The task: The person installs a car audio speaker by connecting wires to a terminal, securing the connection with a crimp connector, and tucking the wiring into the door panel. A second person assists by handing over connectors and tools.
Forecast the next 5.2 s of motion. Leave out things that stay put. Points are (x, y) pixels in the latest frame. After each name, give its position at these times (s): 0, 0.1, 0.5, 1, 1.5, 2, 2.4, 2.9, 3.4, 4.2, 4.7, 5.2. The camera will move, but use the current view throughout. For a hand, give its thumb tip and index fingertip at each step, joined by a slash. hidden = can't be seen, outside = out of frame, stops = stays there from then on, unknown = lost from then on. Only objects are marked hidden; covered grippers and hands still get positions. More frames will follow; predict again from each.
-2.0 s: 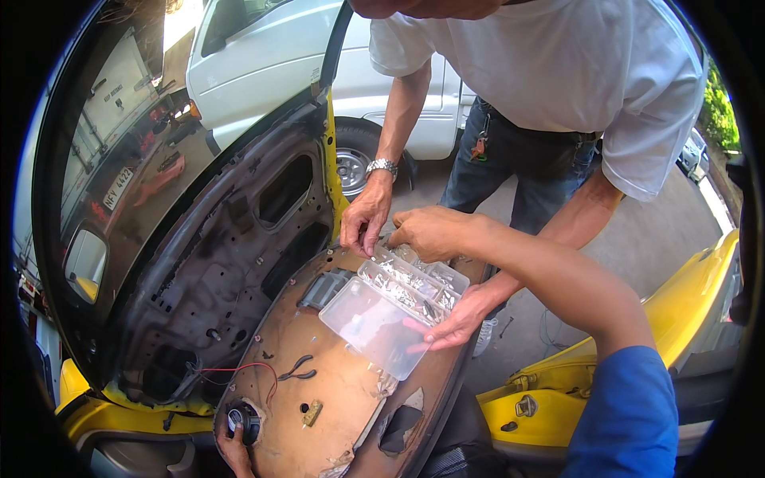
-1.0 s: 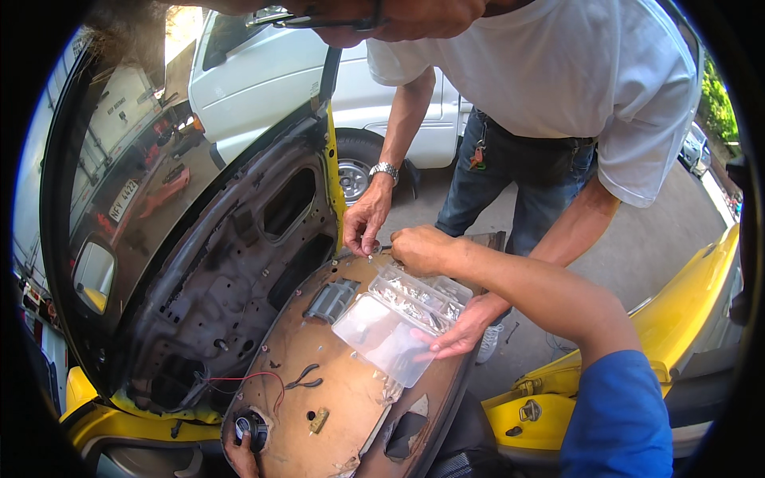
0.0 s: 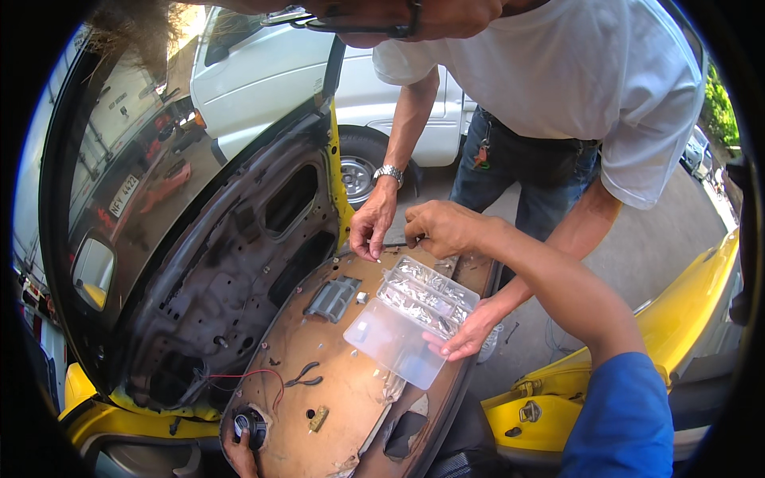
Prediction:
small metal crimp connector: hidden hidden hidden (371, 286) (272, 391) (270, 402) (306, 368) hidden hidden hidden hidden hidden
right hand: (423, 250)/(416, 247) (423, 252)/(417, 250) (414, 266)/(414, 265) (378, 288)/(377, 283) (277, 392)/(272, 382) (278, 390)/(268, 389) (309, 362)/(304, 358) (440, 259)/(434, 257) (418, 255)/(412, 254) (415, 298)/(412, 294) (425, 304)/(412, 299) (414, 289)/(406, 288)

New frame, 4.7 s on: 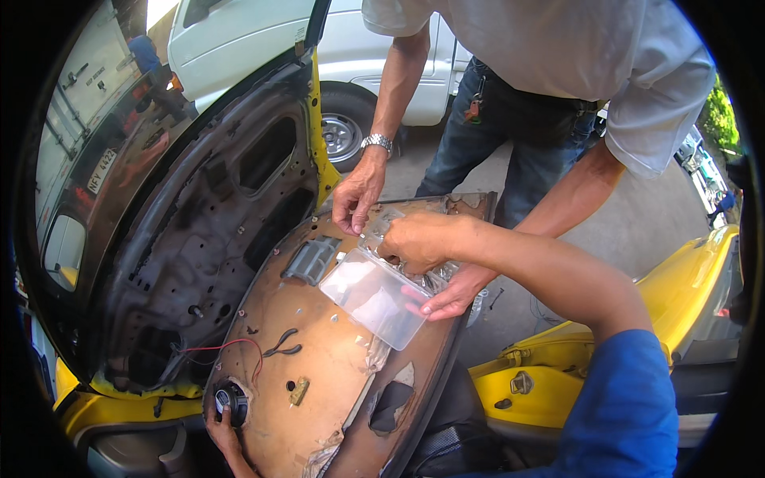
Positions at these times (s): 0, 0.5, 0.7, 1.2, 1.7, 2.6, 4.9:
left hand: (227, 409)/(213, 396) (226, 410)/(212, 393) (226, 410)/(212, 393) (226, 409)/(213, 395) (229, 406)/(216, 394) (232, 407)/(217, 395) (248, 393)/(224, 383)
right hand: (410, 265)/(396, 259) (398, 248)/(390, 247) (398, 256)/(390, 251) (395, 246)/(393, 246) (394, 252)/(395, 247) (392, 246)/(391, 246) (239, 372)/(241, 365)

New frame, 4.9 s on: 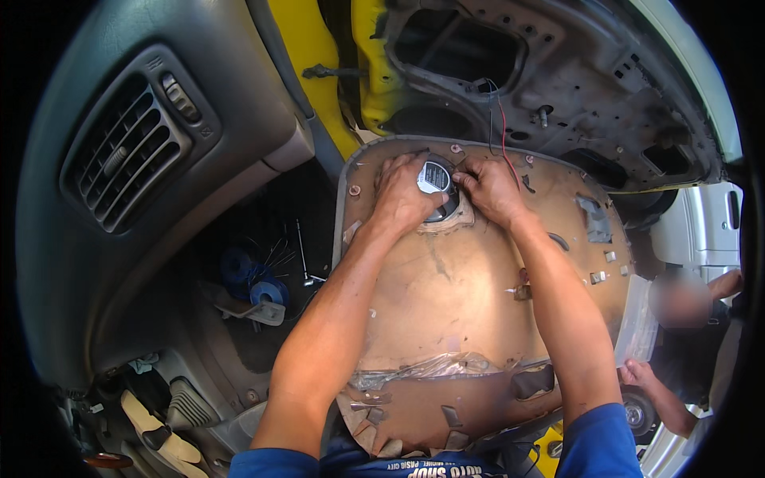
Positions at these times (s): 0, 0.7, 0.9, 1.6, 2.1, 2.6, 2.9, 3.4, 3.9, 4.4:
red speaker wire: (503, 141) (503, 141) (503, 141) (493, 147) (485, 153) (491, 156) (499, 157) (498, 164) (504, 162) (504, 158)
small metal crimp connector: hidden (473, 226) (469, 233) (443, 195) (474, 191) (473, 192) (472, 196) (485, 196) (511, 212) (503, 214)
left hand: (442, 198)/(424, 155) (472, 222)/(474, 217) (469, 233)/(468, 223) (446, 188)/(447, 189) (476, 190)/(476, 188) (473, 190)/(472, 185) (472, 191)/(471, 188) (485, 194)/(488, 183) (505, 213)/(506, 209) (502, 212)/(497, 217)
right hand: (457, 174)/(461, 171) (477, 228)/(467, 228) (475, 232)/(467, 230) (493, 211)/(493, 200) (512, 206)/(511, 197) (509, 220)/(506, 209) (501, 237)/(489, 229) (522, 221)/(513, 212) (523, 223)/(521, 217) (516, 227)/(515, 220)

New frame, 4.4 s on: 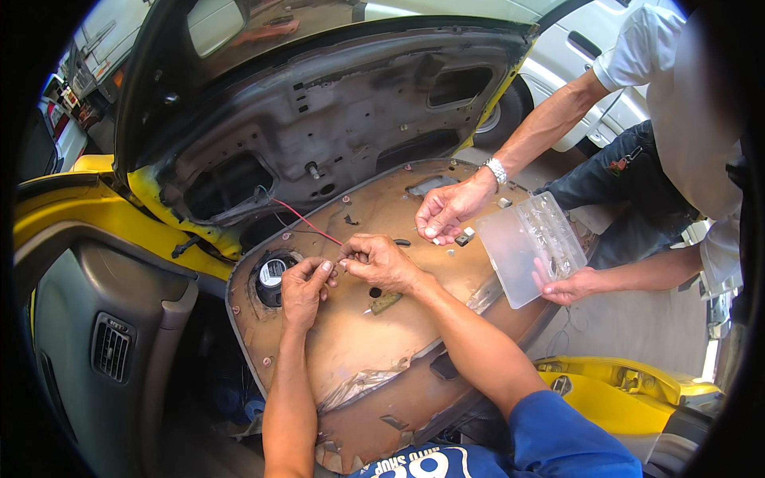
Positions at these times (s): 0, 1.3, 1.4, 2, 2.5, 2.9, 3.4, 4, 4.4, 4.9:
red speaker wire: (311, 226) (305, 230) (307, 230) (295, 228) (321, 232) (321, 232) (302, 232) (297, 232) stops
small metal crimp connector: (335, 264) (340, 271) (339, 271) (363, 259) (381, 254) (380, 258) (374, 270) (452, 258) (458, 250) hidden
small silver spade connector: hidden hidden hidden hidden hidden hidden (438, 251) (438, 251) (419, 280) (377, 307)
left hand: (330, 265)/(334, 268) (331, 276)/(337, 275) (326, 275)/(335, 272) (359, 263)/(354, 249) (323, 270)/(320, 273) (317, 278)/(313, 277) (371, 274)/(369, 265) (341, 267)/(348, 274) (341, 267)/(346, 275) (355, 282)/(357, 286)
right hand: (345, 267)/(345, 261) (355, 272)/(345, 263) (354, 273)/(345, 266) (363, 265)/(356, 268) (390, 246)/(384, 248) (384, 255)/(379, 256) (368, 278)/(365, 283) (454, 260)/(447, 258) (460, 250)/(455, 255) (394, 411)/(396, 405)

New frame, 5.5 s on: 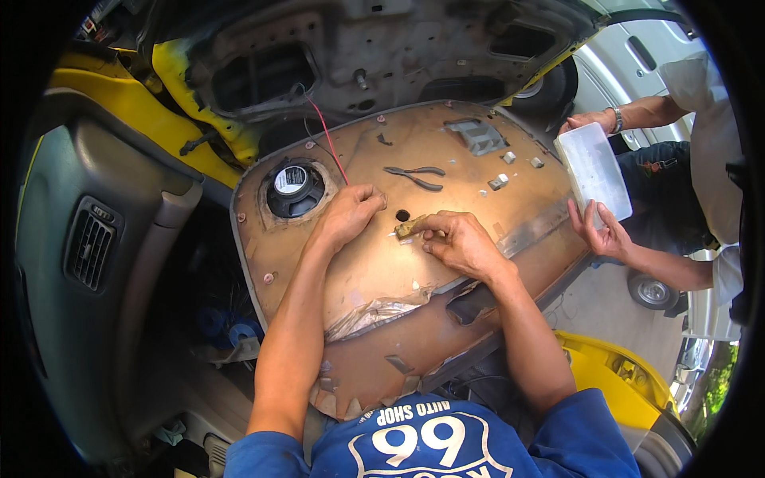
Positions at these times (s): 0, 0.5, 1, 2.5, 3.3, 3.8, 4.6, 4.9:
red speaker wire: (329, 140) (325, 142) (326, 141) (329, 141) (332, 143) (340, 171) (318, 153) (320, 156)
small silver spade connector: (396, 233) hidden hidden (405, 206) (388, 216) (397, 222) (389, 192) (387, 182)
left hand: (381, 203)/(381, 211) (384, 208)/(384, 214) (385, 205)/(383, 213) (395, 213)/(390, 218) (397, 215)/(398, 217) (390, 220)/(386, 218) (378, 192)/(373, 184) (376, 196)/(372, 189)
right hand: (429, 245)/(418, 231) (430, 231)/(416, 218) (409, 248)/(398, 245) (402, 215)/(400, 209) (407, 215)/(409, 211) (418, 236)/(403, 226) (405, 224)/(400, 219) (402, 192)/(396, 186)

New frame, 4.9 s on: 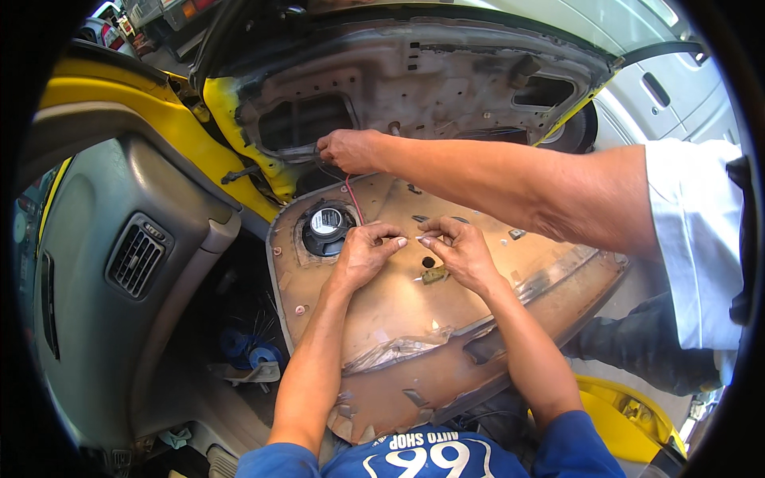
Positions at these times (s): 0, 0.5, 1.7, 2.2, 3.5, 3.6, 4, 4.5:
red speaker wire: (355, 201) (376, 198) (374, 196) (345, 191) (345, 196) (346, 198) (351, 181) (354, 180)

